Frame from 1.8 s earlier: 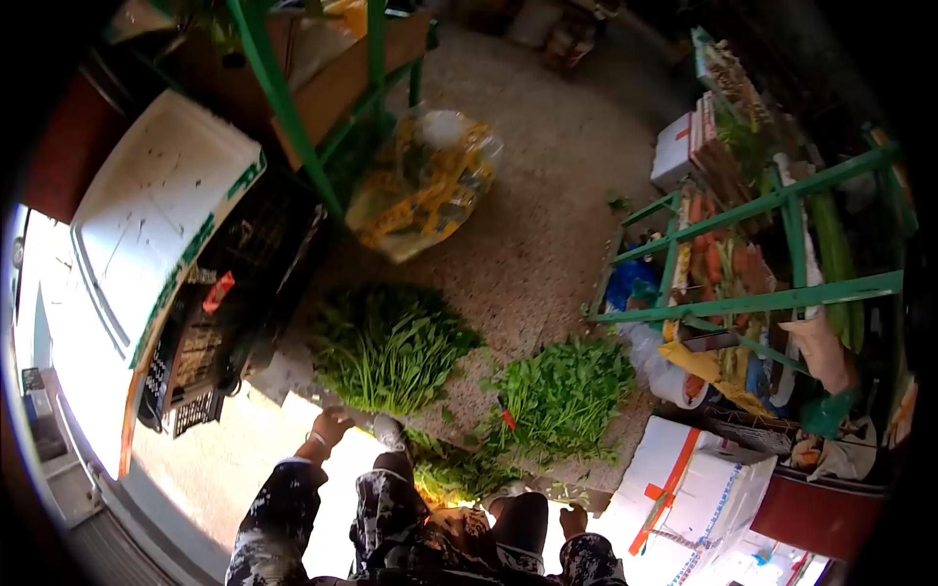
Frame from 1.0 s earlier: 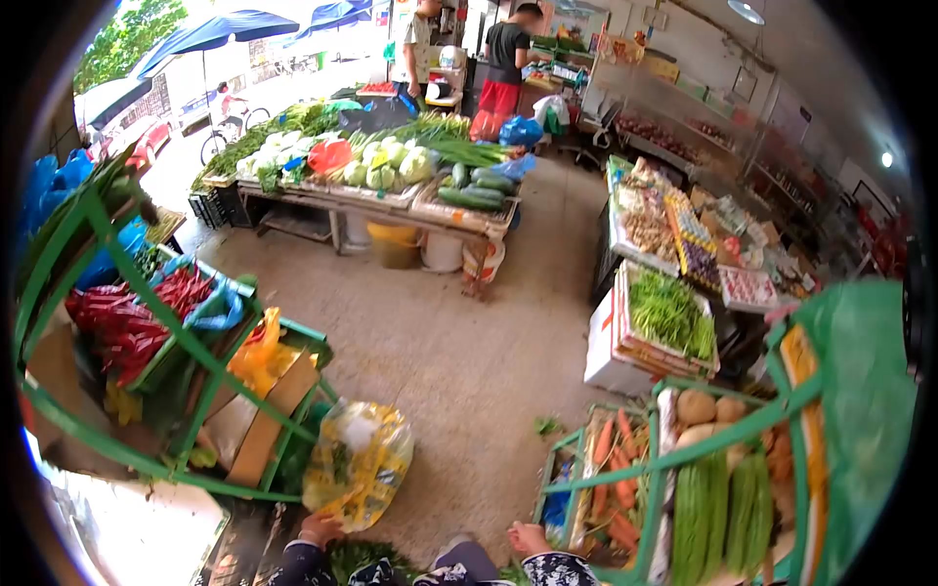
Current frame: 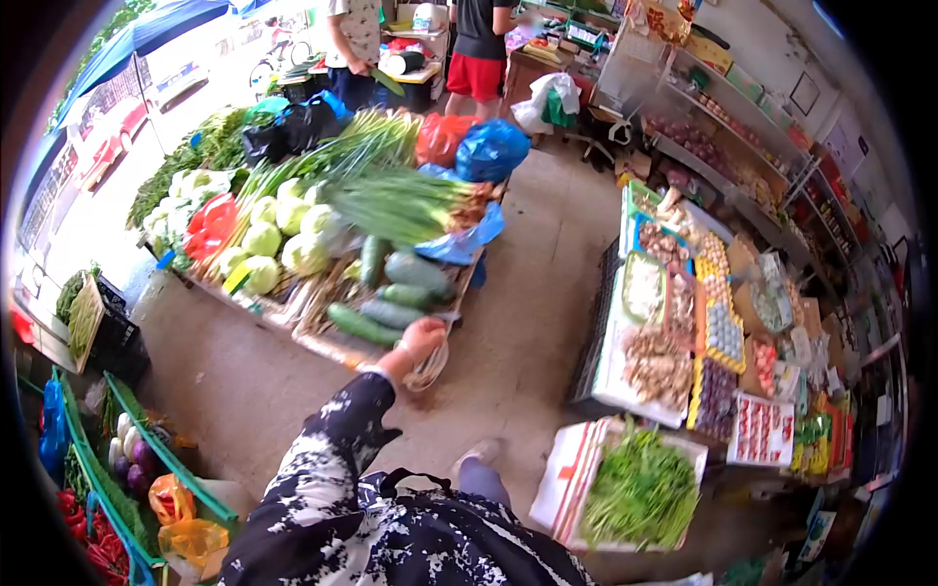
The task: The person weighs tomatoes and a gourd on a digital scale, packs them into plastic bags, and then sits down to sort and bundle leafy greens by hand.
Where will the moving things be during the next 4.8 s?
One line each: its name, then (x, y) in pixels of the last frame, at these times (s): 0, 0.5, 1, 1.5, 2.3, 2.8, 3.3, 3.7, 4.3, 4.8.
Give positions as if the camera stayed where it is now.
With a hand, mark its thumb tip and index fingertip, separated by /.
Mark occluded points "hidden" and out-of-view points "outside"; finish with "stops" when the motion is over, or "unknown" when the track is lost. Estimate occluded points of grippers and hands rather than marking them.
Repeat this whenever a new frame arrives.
long green ridged gourd: (387, 81) (387, 81) (387, 81) (385, 88) (475, 106) (552, 136) (566, 106) (573, 103) (582, 103) (559, 68)
left hand: (440, 338)/(441, 331) (453, 311)/(451, 315) (491, 84)/(489, 88) (459, 54)/(452, 68) (510, 82)/(509, 90) (549, 116)/(551, 123) (561, 95)/(562, 101) (572, 96)/(572, 99) (593, 109)/(593, 112) (580, 73)/(576, 72)
right hand: (535, 539)/(531, 544) (625, 274)/(622, 277) (618, 248)/(621, 251) (613, 122)/(612, 123) (594, 111)/(595, 114) (567, 68)/(566, 69) (560, 54)/(561, 54) stops

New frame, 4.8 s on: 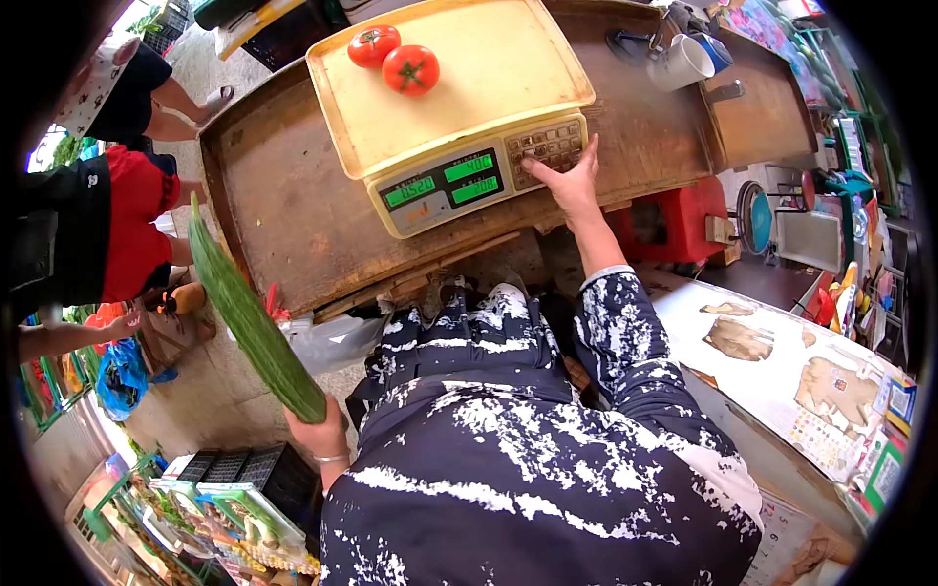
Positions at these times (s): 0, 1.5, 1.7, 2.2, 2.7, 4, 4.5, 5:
long green ridged gourd: (254, 325) (329, 146) (421, 55) (431, 57) (422, 67) stops
red tomato: (374, 47) (464, 30) (609, 106) (635, 206) (339, 277) (297, 291) (295, 291) (316, 283)
red tomato: (410, 70) (486, 111) (588, 176) (607, 258) hidden (350, 301) (348, 321) (373, 291)
left hand: (331, 396)/(304, 387) (304, 265)/(265, 240) (361, 139)/(325, 114) (411, 113)/(380, 55) (300, 253)/(364, 225) (269, 285)/(324, 275) (268, 325)/(316, 299) (309, 392)/(314, 392)
right hand: (525, 166)/(597, 140) (496, 37)/(445, 49) (664, 119)/(580, 87) (664, 220)/(614, 195) (351, 308)/(350, 235) (432, 264)/(446, 192) (300, 309)/(299, 273) (310, 271)/(315, 282)

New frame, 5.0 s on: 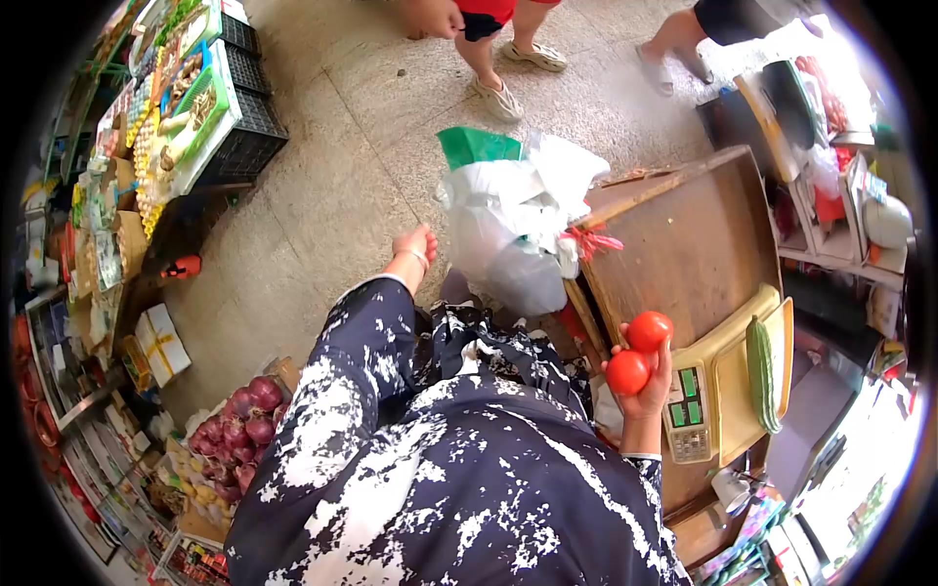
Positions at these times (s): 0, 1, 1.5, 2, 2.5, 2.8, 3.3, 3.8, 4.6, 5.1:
red tomato: (649, 333) (695, 325) (768, 378) (744, 375) (732, 373) (727, 375) (720, 336) (713, 344) (711, 352) (750, 381)
red tomato: (629, 372) (657, 368) (732, 402) (717, 417) (697, 404) (692, 404) (685, 372) (680, 388) (680, 395) (710, 403)
clear plastic bag: hidden (483, 195) (474, 117) (663, 262) (679, 290) (660, 262) (647, 265) (682, 248) (708, 265) (645, 246)
left hand: (429, 223)/(430, 230) (468, 191)/(461, 197) (446, 72)/(443, 79) (771, 284)/(750, 268) (729, 309)/(724, 278) (688, 271)/(681, 271) (649, 270)/(647, 268) (668, 324)/(681, 303) (703, 291)/(689, 285) (583, 167)/(602, 147)
right hand: (670, 341)/(643, 322) (711, 344)/(693, 312) (773, 405)/(768, 359) (748, 401)/(730, 343) (737, 393)/(722, 351) (732, 394)/(720, 352) (730, 354)/(709, 315) (729, 361)/(705, 318) (728, 369)/(706, 320) (756, 401)/(742, 359)

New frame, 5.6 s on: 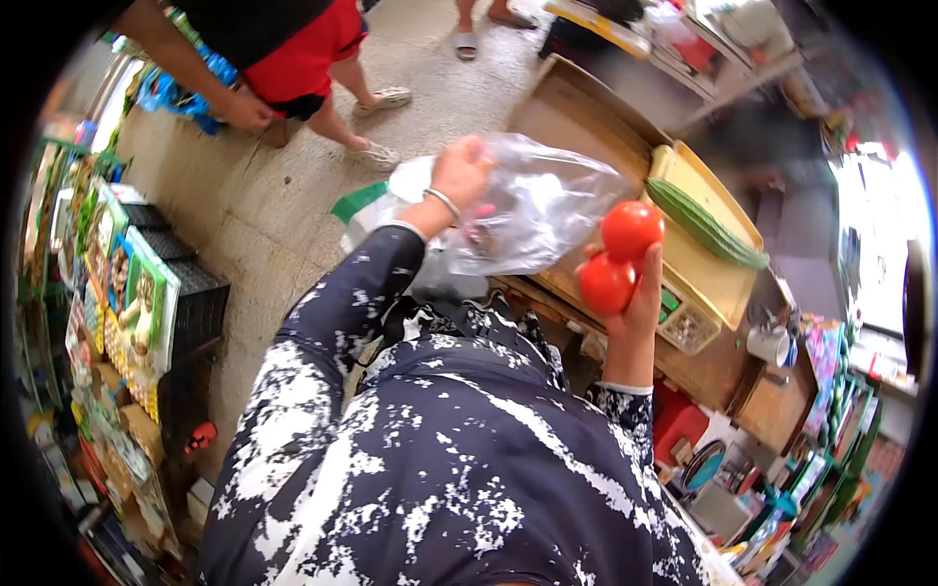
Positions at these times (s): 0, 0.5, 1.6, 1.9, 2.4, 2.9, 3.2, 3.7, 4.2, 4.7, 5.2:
long green ridged gourd: (703, 224) (703, 224) (703, 224) (703, 224) (703, 224) (703, 224) (703, 224) (702, 225) (721, 237) (614, 253) (549, 144)
red tomato: (632, 230) (541, 133) (538, 123) (537, 120) (537, 120) (537, 120) (537, 120) (537, 120) hidden hidden hidden
red tomato: (607, 283) (597, 155) (611, 133) (615, 127) (615, 127) (615, 127) (615, 127) (615, 127) hidden hidden hidden
clear plastic bag: (535, 202) (553, 161) (570, 142) (570, 142) (570, 142) (570, 142) (570, 142) (570, 142) hidden hidden hidden
green plastic bag: hidden hidden (304, 209) (190, 227) (249, 236) (426, 219) (504, 241) (505, 261) (578, 189) (625, 135) (609, 139)
left hand: (490, 160)/(488, 159) (473, 232)/(465, 207) (272, 216)/(275, 225) (160, 234)/(169, 233) (169, 239)/(180, 242) (443, 262)/(425, 249) (374, 215)/(352, 211) (477, 245)/(491, 242) (553, 139)/(541, 150) (619, 265)/(617, 242) (549, 179)/(557, 160)
right hand: (657, 241)/(625, 218) (546, 106)/(533, 110) (448, 281)/(447, 274) (370, 273)/(371, 256) (294, 259)/(299, 263) (434, 258)/(458, 248) (615, 269)/(625, 265) (723, 257)/(727, 230) (730, 341)/(740, 297) (664, 178)/(643, 169) (615, 98)/(628, 100)

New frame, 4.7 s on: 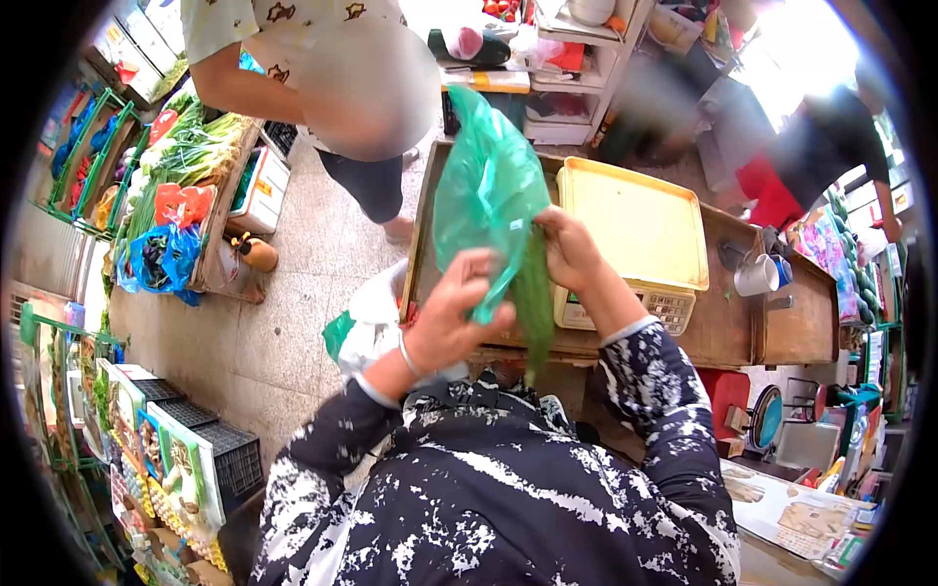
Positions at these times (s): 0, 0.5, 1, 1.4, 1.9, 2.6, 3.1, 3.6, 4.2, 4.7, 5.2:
long green ridged gourd: (533, 293) (441, 231) (446, 85) hidden hidden hidden hidden hidden hidden hidden hidden
green plastic bag: (487, 193) (488, 199) (450, 87) (450, 87) hidden hidden hidden hidden hidden hidden hidden
left hand: (509, 308)/(504, 290) (440, 264)/(445, 244) (389, 144)/(404, 137) (428, 299)/(401, 277) (420, 293)/(407, 283) (419, 293)/(406, 282) (372, 326)/(348, 309) (370, 492)/(366, 491) (326, 456)/(329, 454) (348, 474)/(350, 475) (292, 436)/(292, 434)
right hand: (536, 209)/(517, 211) (465, 167)/(485, 158) (517, 267)/(510, 250) (518, 376)/(517, 364) (483, 368)/(476, 349) (482, 354)/(472, 337) (444, 310)/(454, 282) (409, 262)/(442, 246) stops

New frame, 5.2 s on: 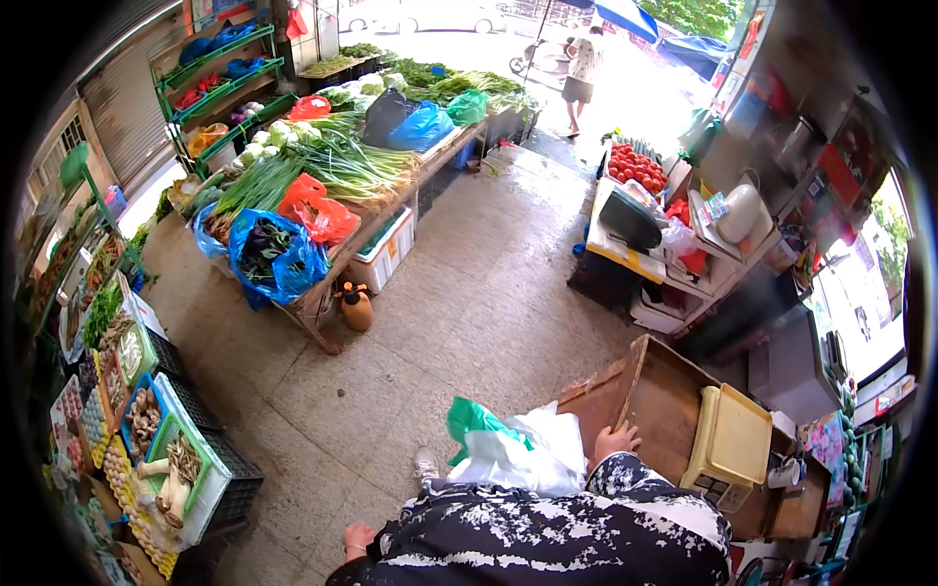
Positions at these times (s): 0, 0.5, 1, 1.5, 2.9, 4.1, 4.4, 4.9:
left hand: (363, 523)/(362, 520) (341, 496)/(343, 498) (325, 462)/(326, 462) (300, 510)/(301, 510) (175, 380)/(173, 380) (130, 286)/(132, 289) (138, 300)/(139, 301) (129, 242)/(131, 243)
right hand: (610, 432)/(628, 424) (611, 432)/(629, 425) (424, 370)/(426, 348) (392, 408)/(395, 403) (202, 306)/(207, 309) (172, 241)/(177, 242) (182, 235)/(186, 238) (156, 198)/(158, 201)

